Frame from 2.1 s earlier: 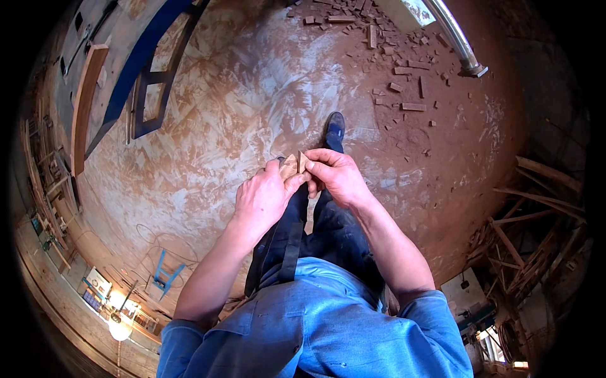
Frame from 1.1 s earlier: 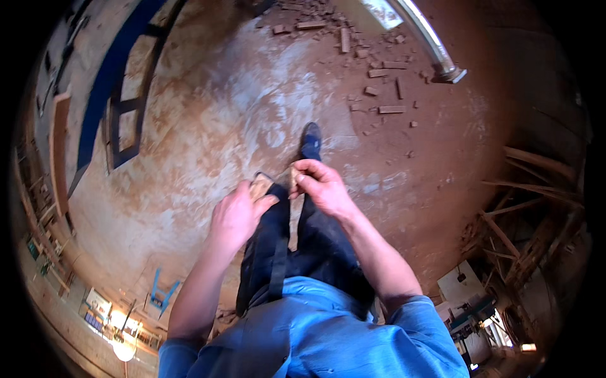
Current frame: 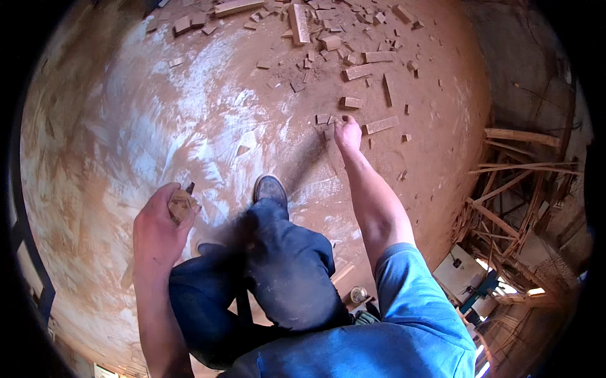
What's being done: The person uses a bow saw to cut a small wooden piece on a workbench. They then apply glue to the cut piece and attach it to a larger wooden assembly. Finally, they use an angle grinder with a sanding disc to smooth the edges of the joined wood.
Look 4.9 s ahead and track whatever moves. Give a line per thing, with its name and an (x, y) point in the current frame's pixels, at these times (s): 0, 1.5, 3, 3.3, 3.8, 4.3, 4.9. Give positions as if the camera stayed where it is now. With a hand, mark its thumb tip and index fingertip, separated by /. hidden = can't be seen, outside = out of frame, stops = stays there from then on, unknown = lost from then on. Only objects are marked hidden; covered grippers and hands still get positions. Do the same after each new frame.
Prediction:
long curved wooden slat: (180, 206) (231, 165) (220, 168) (216, 169) (208, 169) (150, 262) outside
small triangular wooden wedge: hidden (271, 160) (236, 154) (233, 156) (222, 161) (144, 156) hidden
left hand: (192, 210)/(174, 188) (240, 188)/(216, 163) (239, 178)/(205, 172) (232, 177)/(203, 174) (224, 175)/(202, 163) (132, 163)/(167, 181) unknown
right hand: (333, 120)/(340, 119) (279, 166)/(269, 148) (243, 160)/(238, 151) (241, 164)/(237, 157) (233, 168)/(227, 163) (190, 152)/(172, 140) (125, 356)/(109, 319)

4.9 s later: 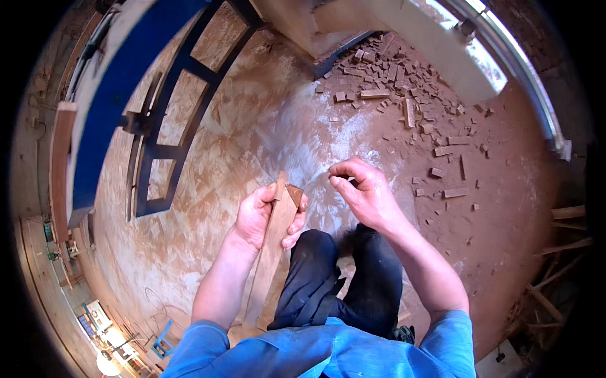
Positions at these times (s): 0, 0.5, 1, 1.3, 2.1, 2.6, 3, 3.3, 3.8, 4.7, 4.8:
long curved wooden slat: (271, 250) outside outside outside (110, 374) (88, 350) (89, 341) (93, 340) (100, 345) outside outside
small triangular wooden wedge: (281, 182) outside outside outside (87, 336) (75, 320) (77, 316) (80, 320) (90, 334) outside outside
left hand: (269, 182)/(303, 206) (193, 377)/outside outside outside (88, 340)/(91, 341) (77, 323)/(76, 321) (79, 318)/(79, 316) (82, 320)/(82, 322) (89, 333)/(89, 332) outside outside
right hand: (332, 184)/(332, 175) outside/(191, 372) outside outside (83, 335)/(88, 332) (72, 319)/(76, 319) (74, 315)/(77, 315) (77, 320)/(80, 320) (88, 334)/(90, 335) outside outside

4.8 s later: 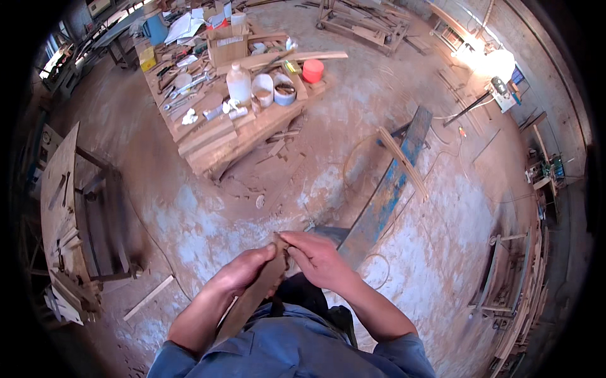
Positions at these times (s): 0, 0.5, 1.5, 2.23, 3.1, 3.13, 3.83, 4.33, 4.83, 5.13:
long curved wooden slat: (254, 295) (206, 197) (304, 58) (298, 56) (298, 94) (298, 94) (301, 97) (302, 95) stops
small triangular wooden wedge: (278, 240) (203, 146) (277, 59) (281, 42) (274, 68) (274, 68) (278, 70) (281, 70) (285, 71) hidden
small white glue bottle: (289, 43) (289, 43) (283, 55) (314, 25) (298, 56) (298, 56) (301, 56) (302, 56) stops
left hand: (273, 244)/(285, 262) (200, 146)/(219, 162) (278, 51)/(292, 69) (279, 41)/(295, 47) (271, 70)/(292, 72) (271, 70)/(292, 73) (275, 72)/(295, 75) (278, 72)/(296, 74) (283, 73)/(299, 75) (288, 70)/(302, 75)
right hand: (293, 250)/(287, 235) (322, 90)/(324, 95) (288, 53)/(281, 51) (317, 29)/(310, 28) (303, 62)/(299, 60) (304, 62)/(299, 60) (307, 63)/(303, 62) (308, 64)/(304, 63) (311, 63)/(306, 60) (311, 61)/(309, 61)

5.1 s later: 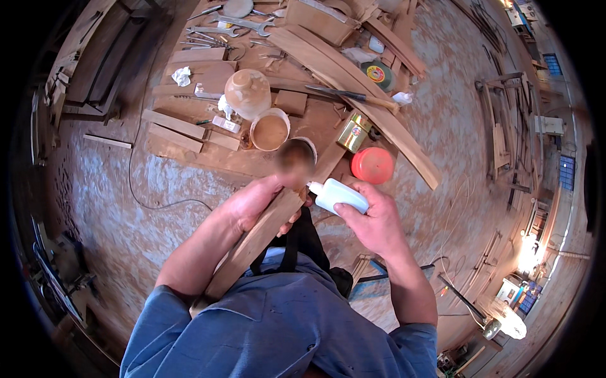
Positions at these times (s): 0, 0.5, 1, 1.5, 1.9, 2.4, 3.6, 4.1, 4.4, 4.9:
long curved wooden slat: (250, 247) (268, 228) (295, 211) (304, 201) (305, 198) (284, 190) (280, 322) (255, 324) (242, 324) (207, 341)
small triangular wooden wedge: hidden hidden hidden hidden (317, 139) (352, 133) (325, 336) (289, 348) (273, 350) (244, 360)
small white glue bottle: (339, 197) (447, 140) (411, 81) (405, 82) (411, 82) (411, 82) (411, 82) (411, 82) (411, 82) hidden
left hand: (297, 176)/(308, 201) (289, 158)/(309, 180) (296, 143)/(329, 166) (299, 139)/(330, 171) (305, 134)/(327, 159) (346, 131)/(342, 155) (291, 337)/(297, 319) (264, 341)/(270, 325) (247, 340)/(258, 327) (221, 352)/(234, 348)
right hand: (337, 206)/(345, 195) (440, 142)/(437, 132) (407, 85)/(408, 82) (398, 86)/(397, 81) (428, 97)/(433, 92) (262, 216)/(263, 195) (270, 319)/(273, 308) (254, 326)/(263, 318) (238, 325)/(248, 313) (200, 337)/(206, 329)

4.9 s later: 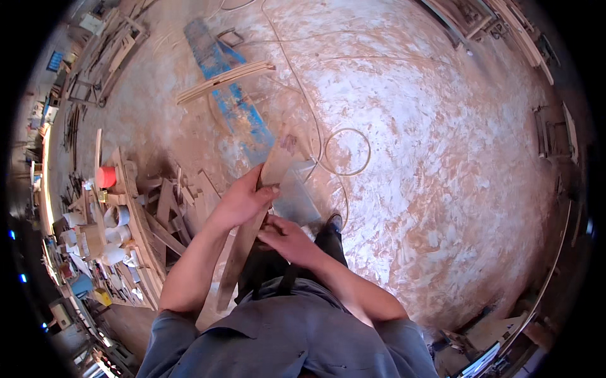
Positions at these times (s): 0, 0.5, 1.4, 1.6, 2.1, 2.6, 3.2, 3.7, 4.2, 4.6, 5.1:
long curved wooden slat: (252, 222) (328, 216) (368, 132) (378, 120) (415, 188) (421, 214) (311, 112) (246, 39) (230, 4) (214, 1) outside
small triangular wooden wedge: (289, 138) (383, 124) (429, 79) (430, 61) (436, 74) (438, 95) (299, 37) outside outside outside outside
left hand: (275, 188)/(273, 168) (362, 176)/(359, 179) (400, 115)/(395, 78) (407, 99)/(397, 61) (429, 133)/(410, 94) (441, 148)/(420, 124) (318, 70)/(289, 66) (257, 18)/(240, 17) outside/(221, 0) outside/(214, 3) outside
right hand: (259, 234)/(256, 225) (440, 211)/(435, 207) (433, 82)/(428, 79) (435, 69)/(428, 55) (441, 85)/(427, 61) (447, 106)/(430, 82) (380, 36)/(381, 37) (388, 33)/(388, 37) outside outside outside

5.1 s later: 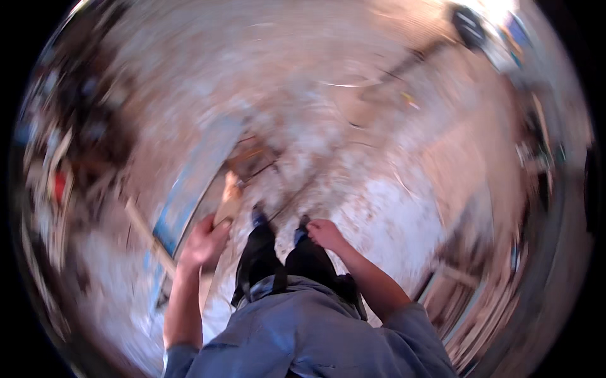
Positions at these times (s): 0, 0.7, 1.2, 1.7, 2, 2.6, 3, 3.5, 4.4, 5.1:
long curved wooden slat: (220, 232) (452, 255) (502, 245) (522, 228) (526, 225) (528, 213) (528, 212) (520, 231) stops
small triangular wooden wedge: (232, 179) (447, 237) (501, 240) (519, 229) (523, 224) (521, 228) (517, 234) (507, 240) (512, 242) (512, 242)
left hand: (227, 224)/(228, 224) (438, 245)/(431, 239) (493, 242)/(488, 242) (515, 226)/(510, 230) (521, 219)/(516, 225) (522, 219)/(518, 217) (519, 224)/(517, 222) (510, 230)/(509, 235) (519, 219)/(512, 226) (515, 227)/(512, 231)
right hand: (308, 226)/(307, 229) (404, 274)/(394, 275) (461, 271)/(458, 269) (497, 252)/(495, 250) (509, 247)/(507, 245) (510, 242)/(503, 247) (513, 244)/(509, 243) (509, 249)/(506, 247) (514, 240)/(509, 240) (513, 240)/(509, 236)

